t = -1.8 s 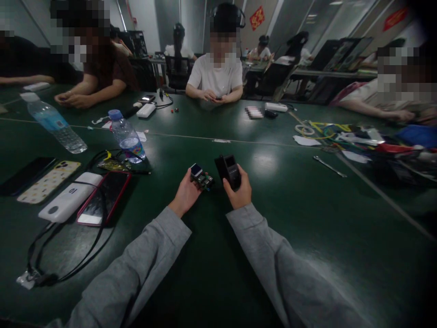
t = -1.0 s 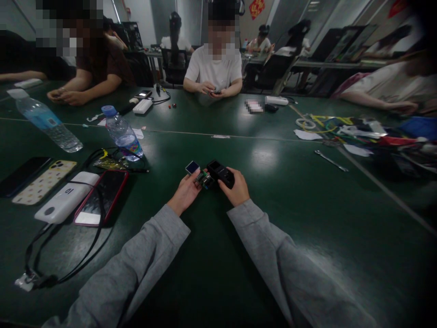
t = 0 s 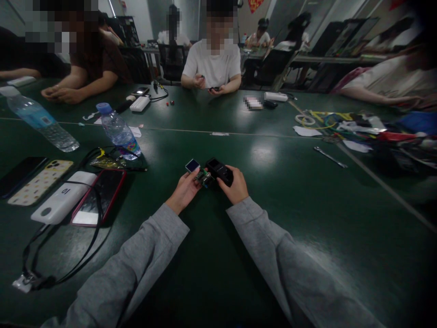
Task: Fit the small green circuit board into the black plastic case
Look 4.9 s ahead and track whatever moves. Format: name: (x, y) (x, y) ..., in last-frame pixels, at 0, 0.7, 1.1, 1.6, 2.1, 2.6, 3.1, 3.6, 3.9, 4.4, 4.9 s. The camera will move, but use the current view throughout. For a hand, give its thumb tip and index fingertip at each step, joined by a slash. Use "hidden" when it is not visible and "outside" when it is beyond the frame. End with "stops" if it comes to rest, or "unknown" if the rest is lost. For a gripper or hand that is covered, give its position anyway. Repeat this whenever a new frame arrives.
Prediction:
small green circuit board with screen: (199, 173) (201, 173) (199, 173) (199, 173) (199, 173) (200, 173) (200, 173) (198, 172) (190, 173) hidden hidden
black plastic case: (221, 171) (220, 171) (220, 171) (220, 171) (220, 171) (220, 171) (220, 171) (225, 166) (205, 169) (201, 172) (201, 173)
left hand: (199, 169)/(201, 168) (199, 171)/(201, 169) (198, 169)/(201, 168) (198, 170)/(201, 168) (199, 169)/(201, 168) (198, 168)/(201, 168) (199, 170)/(201, 168) (187, 163)/(199, 166) (185, 164)/(196, 168) (186, 163)/(197, 168) (201, 172)/(198, 166)
right hand: (218, 178)/(224, 166) (219, 179)/(225, 167) (219, 179)/(224, 167) (219, 178)/(224, 167) (219, 178)/(224, 167) (219, 178)/(225, 167) (219, 179)/(224, 167) (221, 174)/(233, 162) (204, 177)/(212, 162) (200, 179)/(207, 165) (201, 184)/(210, 164)

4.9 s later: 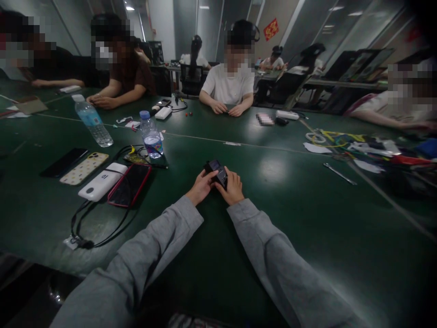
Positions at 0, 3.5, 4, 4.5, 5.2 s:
black plastic case: (216, 173) (220, 179) (223, 178) (214, 173) (230, 172)
left hand: (218, 172)/(215, 167) (224, 179)/(220, 170) (223, 178)/(219, 169) (216, 172)/(215, 169) (210, 166)/(216, 171)

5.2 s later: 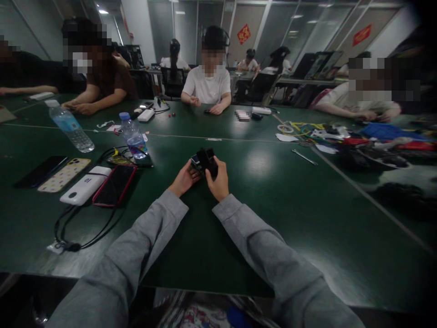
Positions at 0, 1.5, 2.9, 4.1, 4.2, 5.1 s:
black plastic case: (208, 162) (218, 165) (219, 162) (212, 162) (211, 162) (206, 163)
left hand: (191, 160)/(197, 164) (184, 160)/(195, 163) stops
right hand: (208, 170)/(214, 156) (218, 169)/(223, 161) (220, 165)/(226, 160) (212, 167)/(218, 158) (211, 167)/(217, 159) (207, 169)/(213, 159)

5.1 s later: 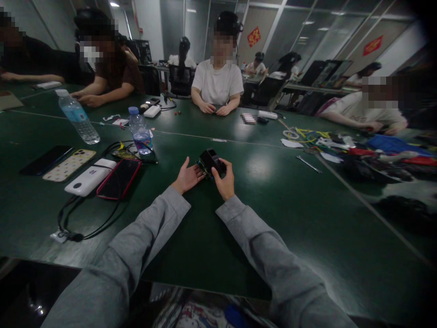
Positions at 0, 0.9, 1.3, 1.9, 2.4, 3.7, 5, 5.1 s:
left hand: (190, 157)/(203, 163) (189, 158)/(203, 162) (189, 158)/(202, 162) (189, 158)/(203, 162) (190, 157)/(203, 162) (202, 163)/(205, 163) (210, 173)/(207, 163) (210, 173)/(207, 164)
right hand: (214, 168)/(219, 160) (211, 170)/(216, 162) (211, 170)/(217, 162) (210, 171)/(216, 162) (213, 169)/(214, 163) (214, 171)/(214, 165) (214, 173)/(220, 172) (214, 173)/(220, 172)

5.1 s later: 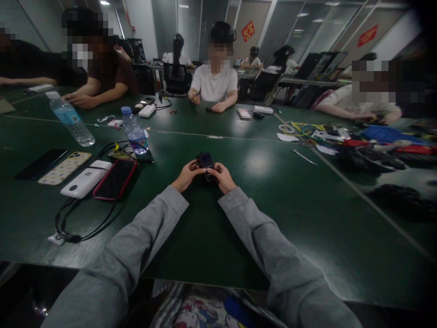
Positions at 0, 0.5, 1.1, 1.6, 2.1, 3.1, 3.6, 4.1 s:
black plastic case: (206, 166) (204, 170) (194, 185) (189, 194) (189, 195) (190, 192) (218, 183) (216, 185)
left hand: (205, 170)/(202, 161) (195, 159)/(205, 165) (179, 168)/(200, 172) (176, 180)/(196, 180) (176, 183)/(195, 182) (176, 182)/(195, 182) (177, 181)/(192, 179) (178, 182)/(192, 179)
right hand: (208, 169)/(215, 169) (206, 174)/(211, 173) (196, 186)/(201, 180) (192, 198)/(197, 190) (192, 200)/(197, 192) (188, 204)/(195, 188) (213, 192)/(224, 178) (214, 192)/(223, 180)

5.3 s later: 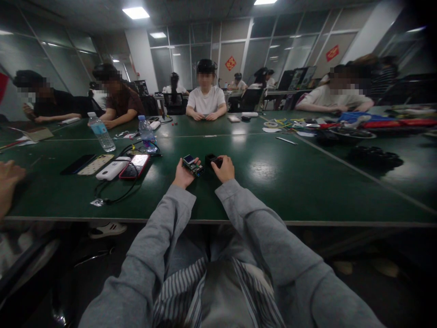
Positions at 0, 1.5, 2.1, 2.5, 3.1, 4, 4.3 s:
black plastic case: (213, 162) (205, 157) (195, 164) (194, 163) (194, 165) (198, 165) (199, 165)
left hand: (183, 158)/(193, 156) (183, 157)/(195, 158) (182, 157)/(195, 159) (180, 157)/(194, 158) (185, 153)/(195, 156) (190, 153)/(201, 154) (191, 153)/(202, 155)
right hand: (213, 163)/(218, 159) (204, 162)/(210, 152) (195, 172)/(198, 158) (194, 171)/(198, 158) (191, 176)/(196, 160) (200, 165)/(206, 164) (201, 164)/(209, 165)

